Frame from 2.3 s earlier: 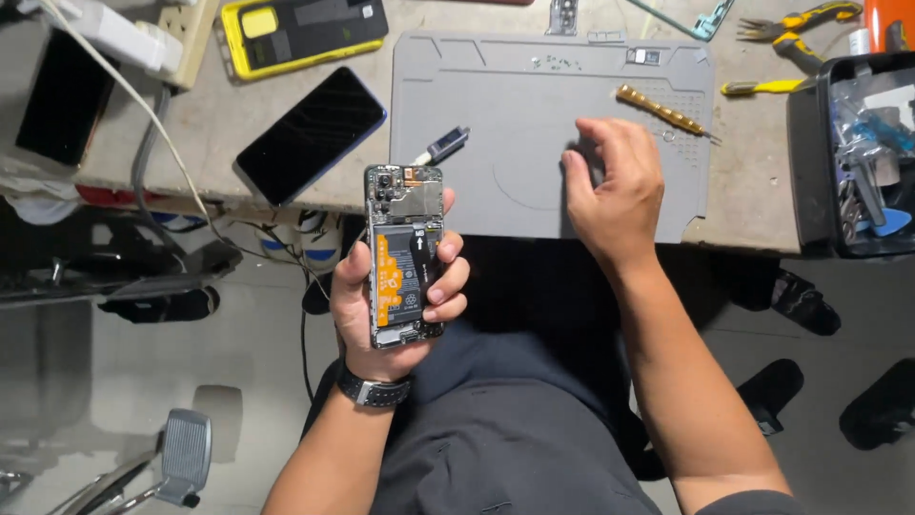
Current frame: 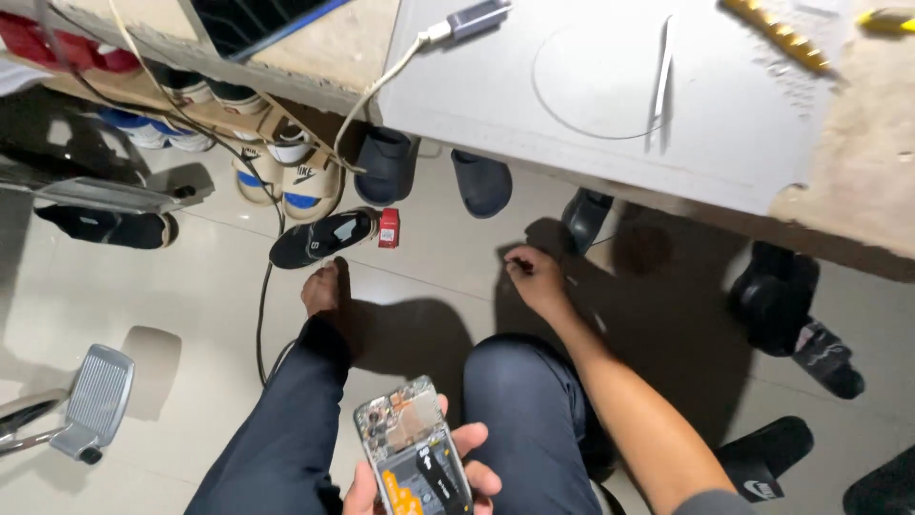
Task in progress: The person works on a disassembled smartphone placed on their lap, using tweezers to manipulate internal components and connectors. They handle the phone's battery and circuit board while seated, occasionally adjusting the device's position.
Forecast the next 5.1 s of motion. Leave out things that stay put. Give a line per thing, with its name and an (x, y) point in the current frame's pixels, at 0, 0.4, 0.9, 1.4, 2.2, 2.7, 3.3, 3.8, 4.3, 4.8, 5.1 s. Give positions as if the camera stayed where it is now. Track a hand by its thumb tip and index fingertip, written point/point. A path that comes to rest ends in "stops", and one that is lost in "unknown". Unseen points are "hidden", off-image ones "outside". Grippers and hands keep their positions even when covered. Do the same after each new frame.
disassembled smartphone with exposed battery: (415, 461) (387, 438) (435, 217) (558, 8) (580, 8) (583, 6) (583, 8) (589, 3) stops
small black phone component: (520, 266) (623, 233) outside outside stops
metal tweezers: (662, 79) (662, 79) (662, 79) (662, 79) (662, 79) (662, 79) (656, 72) (666, 68) (672, 68) (676, 59) (680, 57)
left hand: (337, 294)/(359, 295) (299, 418)/(434, 338) (347, 151)/(506, 126) outside outside outside outside outside outside outside outside
right hand: (510, 266)/(507, 258) (653, 233)/(650, 190) outside (722, 8)/outside (670, 41)/(674, 18) (702, 38)/(691, 15) (659, 64)/(659, 47) (697, 57)/(689, 31) (693, 95)/(652, 104) (665, 87)/(635, 76) (609, 115)/(631, 74)

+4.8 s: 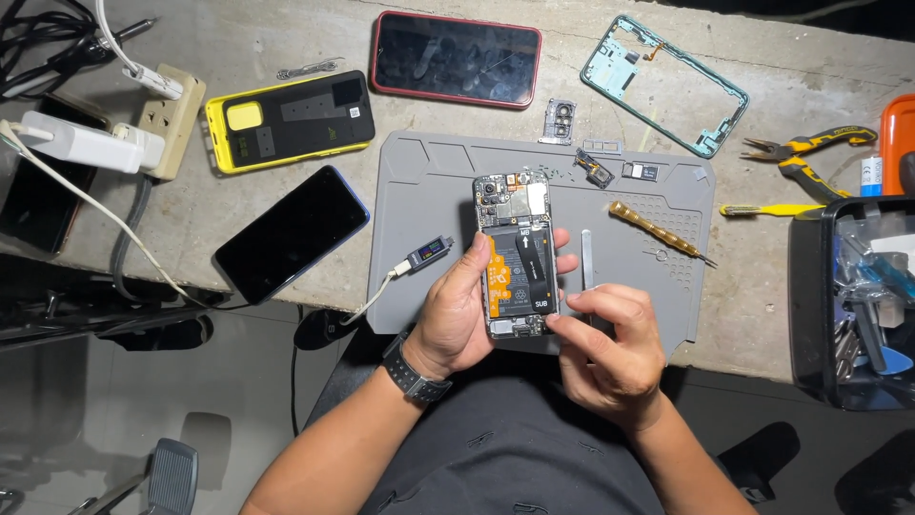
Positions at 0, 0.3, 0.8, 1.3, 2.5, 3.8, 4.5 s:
left hand: (483, 234)/(543, 224) (484, 235)/(544, 225) (486, 236)/(543, 223) (488, 237)/(542, 223) (509, 259)/(541, 230) stops
right hand: (572, 321)/(550, 321) (536, 344)/(547, 319) (544, 324)/(551, 317) (546, 323)/(550, 315) (577, 316)/(564, 303) (567, 326)/(559, 309) (577, 327)/(554, 320)

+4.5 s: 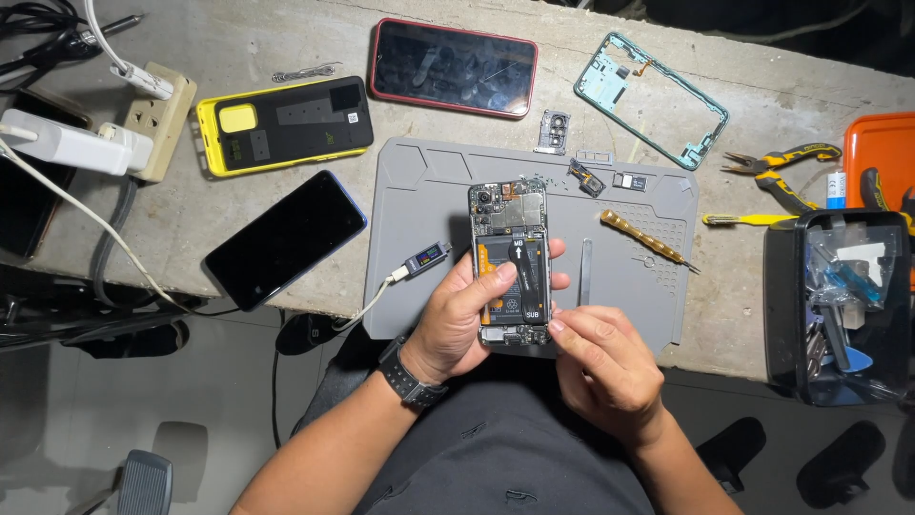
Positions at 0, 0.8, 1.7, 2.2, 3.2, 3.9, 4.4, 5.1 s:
disassembled smartphone with exposed battery: (510, 263) (509, 267) (542, 269) (554, 267) (561, 271) (570, 280) (573, 289) (582, 300)
left hand: (515, 268)/(540, 240) (523, 279)/(540, 247) (542, 289)/(540, 249) (568, 347)/(538, 219) (572, 362)/(544, 222) (577, 359)/(564, 239) (572, 361)/(564, 245) (576, 369)/(574, 259)
right hand: (573, 332)/(552, 325) (562, 330)/(550, 322) (555, 342)/(558, 347) (570, 343)/(573, 351) (568, 339)/(575, 350) (589, 315)/(595, 330) (586, 320)/(591, 321) (625, 299)/(615, 320)

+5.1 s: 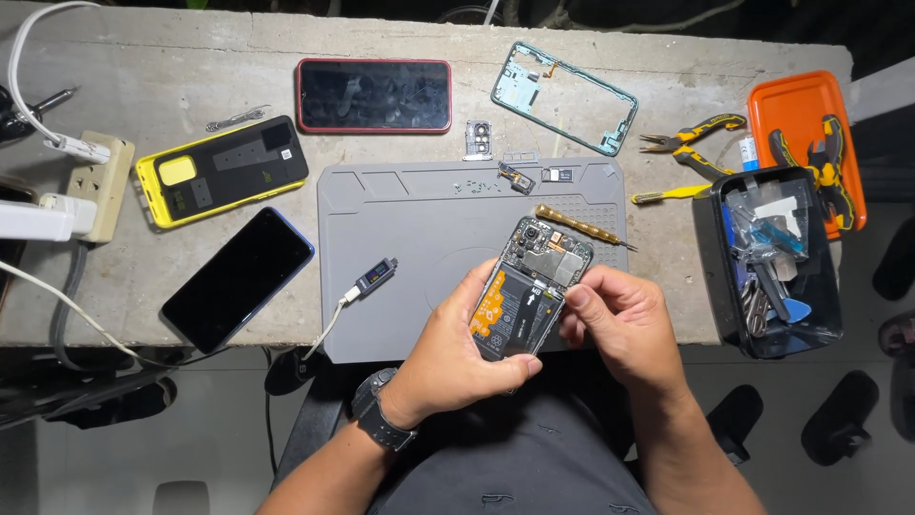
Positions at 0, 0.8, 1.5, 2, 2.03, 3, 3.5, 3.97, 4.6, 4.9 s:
left hand: (528, 361)/(514, 257) (530, 359)/(510, 254) (531, 359)/(516, 260) (532, 357)/(520, 260) (533, 357)/(520, 259) (509, 315)/(508, 255) (497, 304)/(497, 251) (495, 301)/(493, 250) (499, 300)/(495, 252) (506, 302)/(497, 250)
right hand: (569, 288)/(564, 309) (571, 298)/(564, 308) (577, 297)/(571, 312) (574, 295)/(577, 316) (574, 295)/(577, 315) (547, 319)/(555, 290) (534, 338)/(543, 279) (525, 346)/(536, 270) (521, 358)/(529, 270) (527, 353)/(530, 273)

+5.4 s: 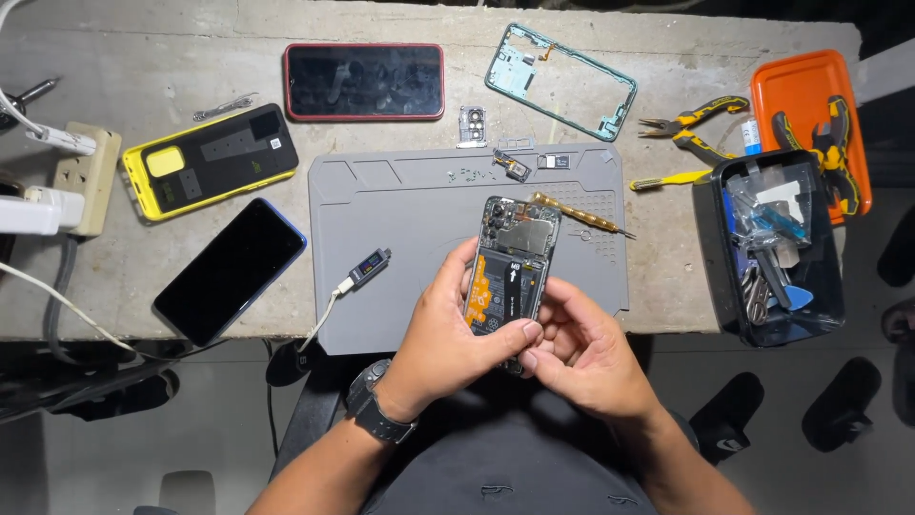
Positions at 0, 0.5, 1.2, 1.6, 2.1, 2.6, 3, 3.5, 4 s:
disassembled smartphone with exposed battery: (509, 283) (517, 293) (526, 289) (529, 292) (523, 288) (524, 287) (528, 288) (533, 289) (523, 284)
right hand: (529, 356)/(529, 279) (566, 293)/(552, 279) (564, 285)/(563, 289) (565, 290)/(570, 297) (560, 289)/(558, 288) (554, 300)/(555, 286) (557, 301)/(560, 291) (565, 295)/(566, 295) (553, 295)/(556, 289)

